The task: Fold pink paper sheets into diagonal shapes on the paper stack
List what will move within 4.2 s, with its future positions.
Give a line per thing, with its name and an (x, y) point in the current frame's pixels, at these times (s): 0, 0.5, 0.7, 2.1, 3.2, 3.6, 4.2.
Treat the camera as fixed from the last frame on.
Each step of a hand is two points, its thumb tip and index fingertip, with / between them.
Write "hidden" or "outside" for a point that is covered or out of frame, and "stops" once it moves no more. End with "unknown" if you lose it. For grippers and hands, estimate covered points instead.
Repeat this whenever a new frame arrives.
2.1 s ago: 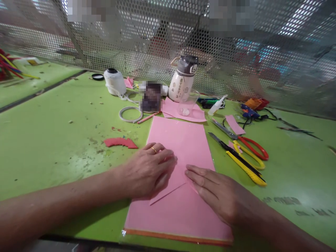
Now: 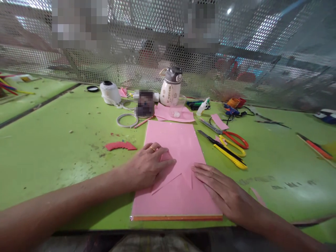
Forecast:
folded pink paper sheet: (177, 169) (169, 172) (170, 173) (172, 175) (175, 177) (178, 174) (176, 182)
left hand: (164, 169)/(176, 162) (162, 156)/(176, 165) (166, 163)/(172, 166) (169, 179)/(165, 181) (171, 184)/(179, 171) (169, 177)/(180, 173) (164, 185)/(173, 183)
right hand: (209, 185)/(194, 175) (176, 161)/(172, 157) (175, 163)/(174, 156) (182, 164)/(183, 170) (190, 166)/(189, 168) (194, 163)/(188, 163) (182, 154)/(179, 157)

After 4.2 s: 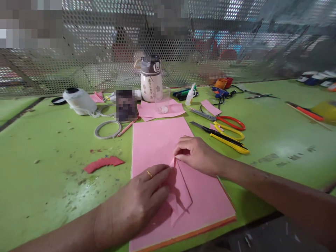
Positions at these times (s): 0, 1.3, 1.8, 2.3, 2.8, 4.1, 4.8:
folded pink paper sheet: (177, 190) (175, 192) (176, 192) (176, 192) (176, 194) (175, 194) (172, 195)
left hand: (164, 198)/(173, 193) (166, 199)/(174, 192) (168, 202)/(165, 203) (164, 200)/(167, 198) (162, 198)/(166, 198) (163, 201)/(171, 201) (161, 199)/(170, 202)
right hand: (178, 154)/(176, 159) (187, 178)/(175, 173) (185, 178)/(174, 166) (184, 177)/(173, 167) (184, 178)/(173, 168) (183, 176)/(170, 167) (184, 177)/(169, 167)

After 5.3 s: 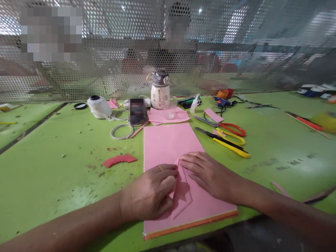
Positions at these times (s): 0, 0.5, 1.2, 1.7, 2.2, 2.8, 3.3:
folded pink paper sheet: (180, 189) (180, 189) (176, 193) (175, 197) (173, 197) (172, 194) (168, 193)
left hand: (170, 191)/(178, 193) (172, 193)/(181, 195) (169, 190)/(177, 198) (169, 191)/(174, 200) (170, 192)/(173, 194) (163, 203)/(171, 200) unknown
right hand: (190, 174)/(178, 164) (186, 171)/(177, 162) (184, 171)/(179, 166) (183, 181)/(175, 174) (185, 188)/(175, 176) (184, 189)/(175, 178) (189, 185)/(171, 182)

